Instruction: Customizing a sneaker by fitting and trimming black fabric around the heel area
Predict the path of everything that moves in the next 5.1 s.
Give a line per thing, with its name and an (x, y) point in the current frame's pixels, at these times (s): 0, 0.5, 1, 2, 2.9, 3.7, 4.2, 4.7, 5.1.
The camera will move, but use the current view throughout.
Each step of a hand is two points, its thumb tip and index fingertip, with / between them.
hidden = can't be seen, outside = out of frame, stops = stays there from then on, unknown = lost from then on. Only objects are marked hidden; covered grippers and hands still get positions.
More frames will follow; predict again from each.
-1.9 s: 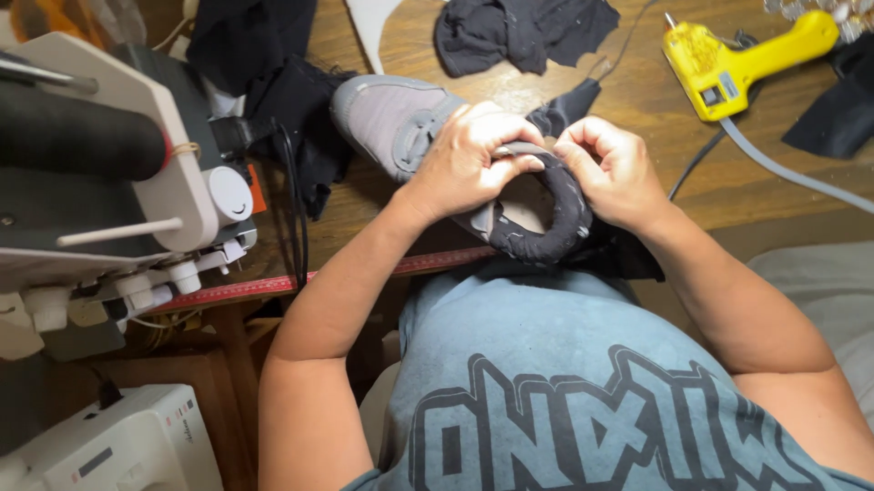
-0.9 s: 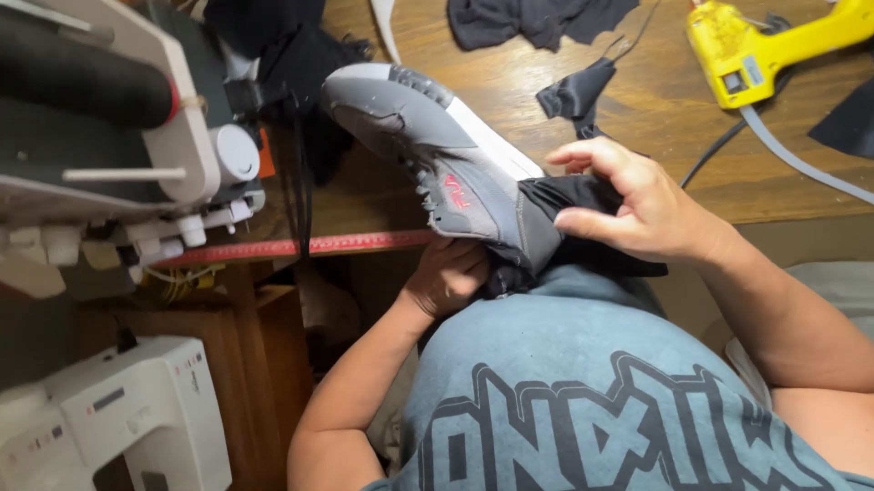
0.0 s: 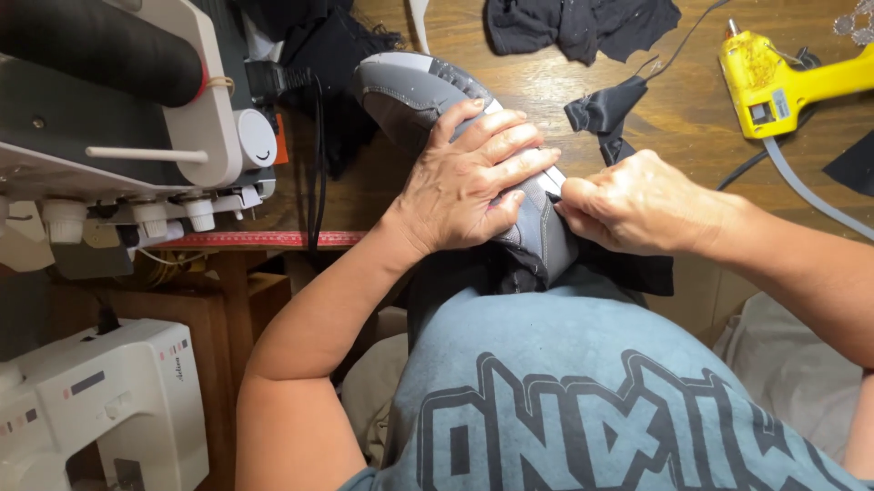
gray sneaker with white sole: (457, 143) (463, 147) (449, 152) (457, 157) (460, 172) (499, 155) (518, 161) (505, 144) (533, 149)
black satin heel fabric: (615, 252) (616, 240) (621, 208) (611, 237) (622, 219) (630, 215) (660, 155) (643, 202) (634, 251)
left hand: (522, 195)/(555, 153) (532, 201)/(561, 183) (540, 279)/(532, 202) (547, 216)/(514, 207) (538, 158)/(506, 163) (586, 170)/(589, 132) (630, 166)/(594, 159) (604, 149)/(624, 136) (612, 189)/(617, 183)
right hand: (570, 214)/(588, 212) (593, 212)/(629, 219) (560, 210)/(575, 212) (577, 220)/(560, 176) (569, 245)/(620, 255) (625, 245)/(641, 210) (672, 150)/(658, 143) (657, 264)/(651, 246) (683, 322)/(669, 315)

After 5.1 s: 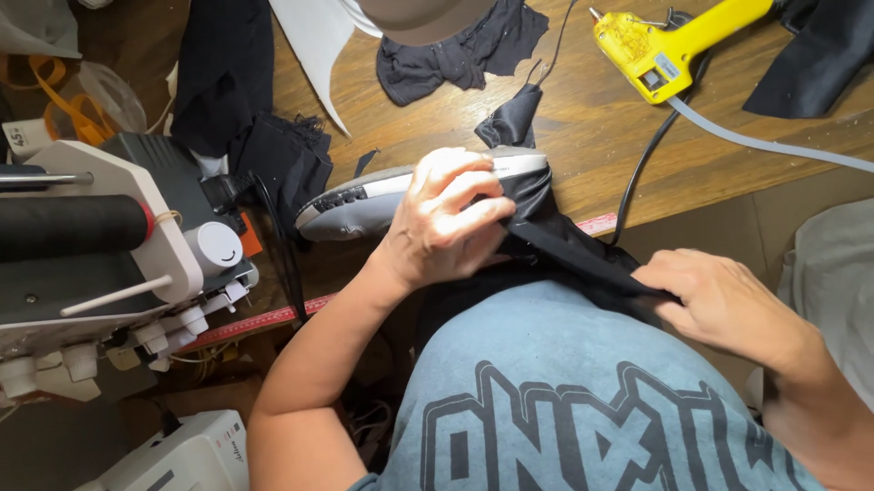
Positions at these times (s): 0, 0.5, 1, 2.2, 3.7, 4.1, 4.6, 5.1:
gray sneaker with white sole: (423, 202) (440, 201) (434, 246) (442, 196) (459, 149) (445, 144) (425, 167) (417, 170)
black satin heel fabric: (574, 252) (543, 224) (627, 244) (568, 258) (515, 268) (502, 281) (513, 255) (529, 268)
left hand: (506, 214)/(509, 208) (467, 232)/(450, 156) (459, 292)/(431, 209) (457, 241)/(468, 230) (392, 210)/(422, 169) (482, 202)/(435, 204) (426, 211)/(419, 206) (440, 240)/(426, 237)
right hand: (662, 301)/(647, 297) (559, 252)/(562, 216) (729, 229)/(688, 235) (498, 242)/(511, 242) (492, 248)/(505, 239) (503, 268)/(482, 268) (448, 183)/(419, 177) (478, 295)/(416, 196)

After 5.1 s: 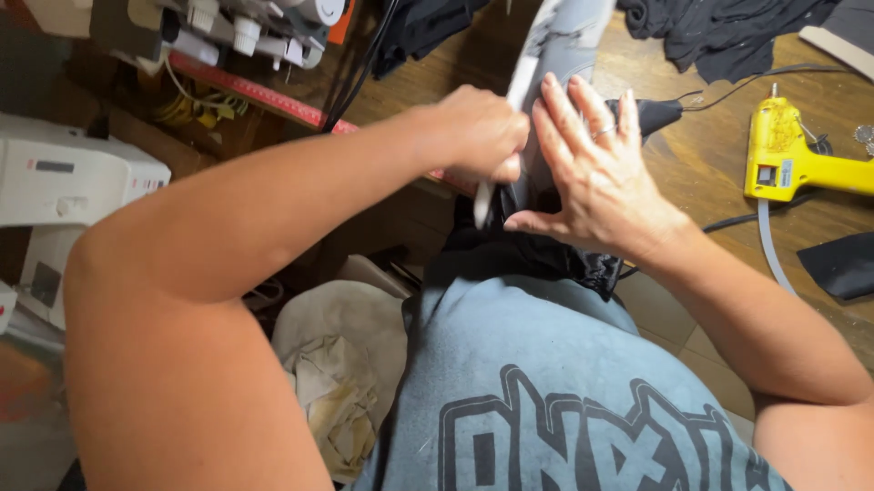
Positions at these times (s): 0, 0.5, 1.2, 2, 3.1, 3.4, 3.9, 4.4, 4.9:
gray sneaker with white sole: (553, 89) (553, 92) (551, 103) (547, 123) (559, 115) (549, 117) (565, 113) (556, 110) (555, 119)
black satin heel fabric: (553, 245) (576, 241) (548, 197) (622, 243) (584, 257) (568, 250) (607, 274) (623, 248) (587, 270)
left hand: (509, 165)/(495, 156) (538, 183)/(520, 175) (522, 173)/(512, 177) (563, 164)/(587, 132) (589, 161)/(593, 118) (581, 170)/(575, 114) (608, 157)/(594, 100) (542, 218)/(647, 188) (533, 220)/(625, 214)
right hand: (511, 227)/(539, 106) (555, 217)/(547, 104) (511, 202)/(544, 161) (554, 187)/(572, 201) (536, 184)/(547, 200) (527, 196)/(538, 214) (627, 301)/(651, 333) (683, 226)/(651, 249) (662, 267)/(632, 289)

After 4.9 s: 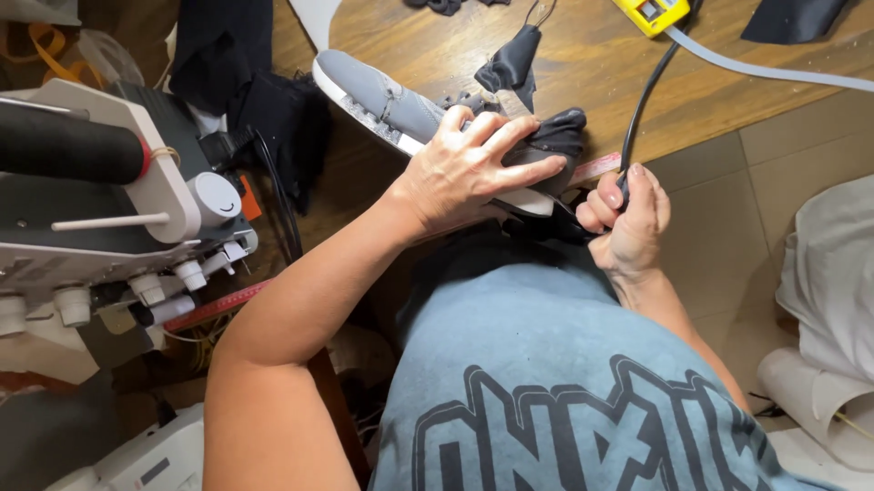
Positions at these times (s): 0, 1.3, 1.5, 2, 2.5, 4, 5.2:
gray sneaker with white sole: (444, 139) (553, 217) (544, 223) (550, 185) (519, 167) (491, 173) (553, 208)
black satin heel fabric: (580, 218) (634, 242) (637, 236) (631, 242) (600, 249) (659, 234) (408, 179)
left hand: (502, 219)/(561, 159) (567, 353)/(625, 250) (578, 343)/(602, 246) (550, 289)/(621, 182) (521, 275)/(547, 211) (525, 321)/(538, 156) (509, 193)/(480, 188)
right hand: (636, 164)/(629, 201) (552, 327)/(603, 330) (561, 338)/(623, 347) (621, 313)/(673, 298) (519, 331)/(559, 326) (686, 250)/(695, 259) (403, 210)/(375, 134)

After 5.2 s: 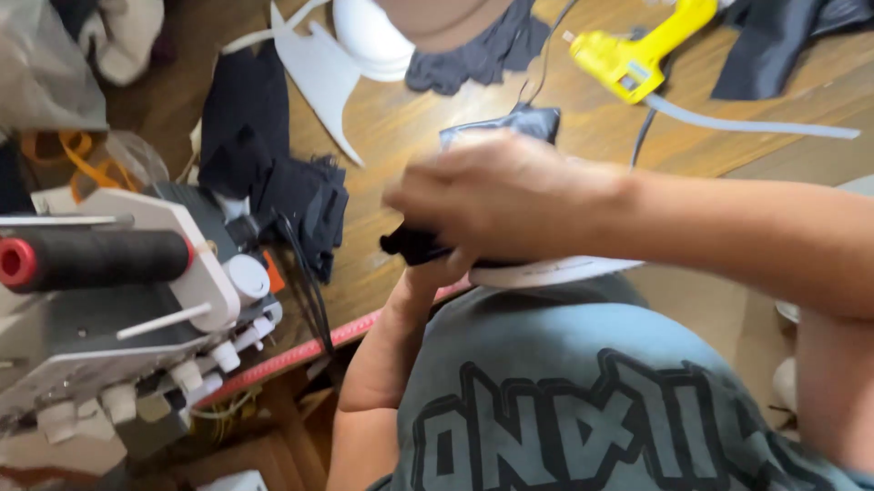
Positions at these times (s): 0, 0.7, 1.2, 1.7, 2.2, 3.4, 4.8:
gray sneaker with white sole: (560, 248) (569, 251) (579, 221) (578, 233) (570, 232) (503, 185) (508, 186)
black satin heel fabric: (430, 239) (406, 212) (416, 211) (428, 192) (432, 195) (433, 290) (399, 279)
left hand: (517, 238)/(490, 236) (500, 238)/(509, 232) (531, 243)/(492, 226) (515, 234)/(531, 216) (498, 232)/(493, 243) (460, 249)/(439, 265) (479, 258)/(477, 253)
right hand: (427, 266)/(398, 203) (546, 215)/(536, 183) (538, 190)/(542, 179) (526, 196)/(523, 180) (521, 201)/(527, 185) (521, 195)/(528, 114) (513, 239)/(515, 218)

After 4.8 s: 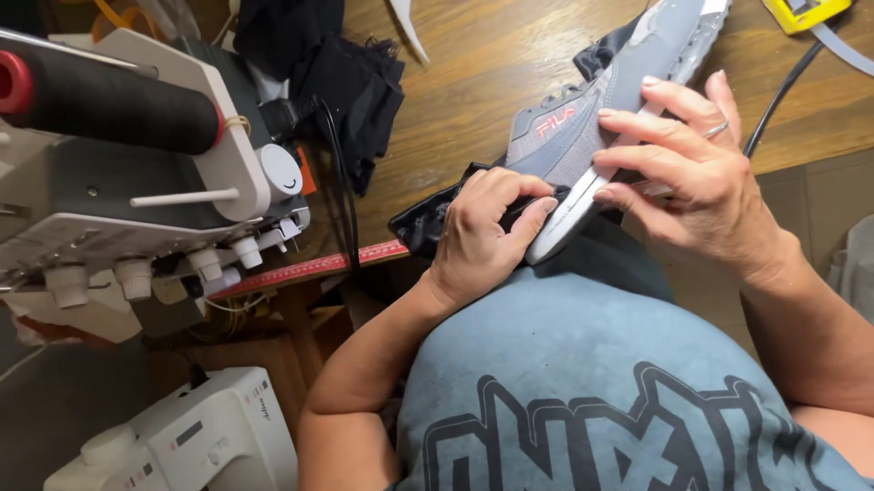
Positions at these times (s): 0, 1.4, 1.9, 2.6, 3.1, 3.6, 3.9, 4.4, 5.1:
gray sneaker with white sole: (608, 123) (624, 108) (619, 119) (594, 100) (543, 108) (610, 81) (623, 75) (600, 84) (593, 87)
black satin heel fabric: (451, 211) (443, 197) (483, 181) (506, 129) (454, 130) (502, 114) (471, 165) (418, 210) (411, 204)
metal scissors: hidden hidden hidden outside outside outside outside (751, 169) (699, 228)
left hand: (549, 204)/(548, 197) (564, 200)/(542, 211) (573, 196)/(565, 193) (552, 156)/(537, 172) (500, 173)/(492, 177) (554, 142)/(549, 153) (547, 143)/(555, 146) (508, 158)/(522, 167) (525, 152)/(514, 154)
right hand: (595, 189)/(603, 165) (627, 178)/(643, 137) unknown

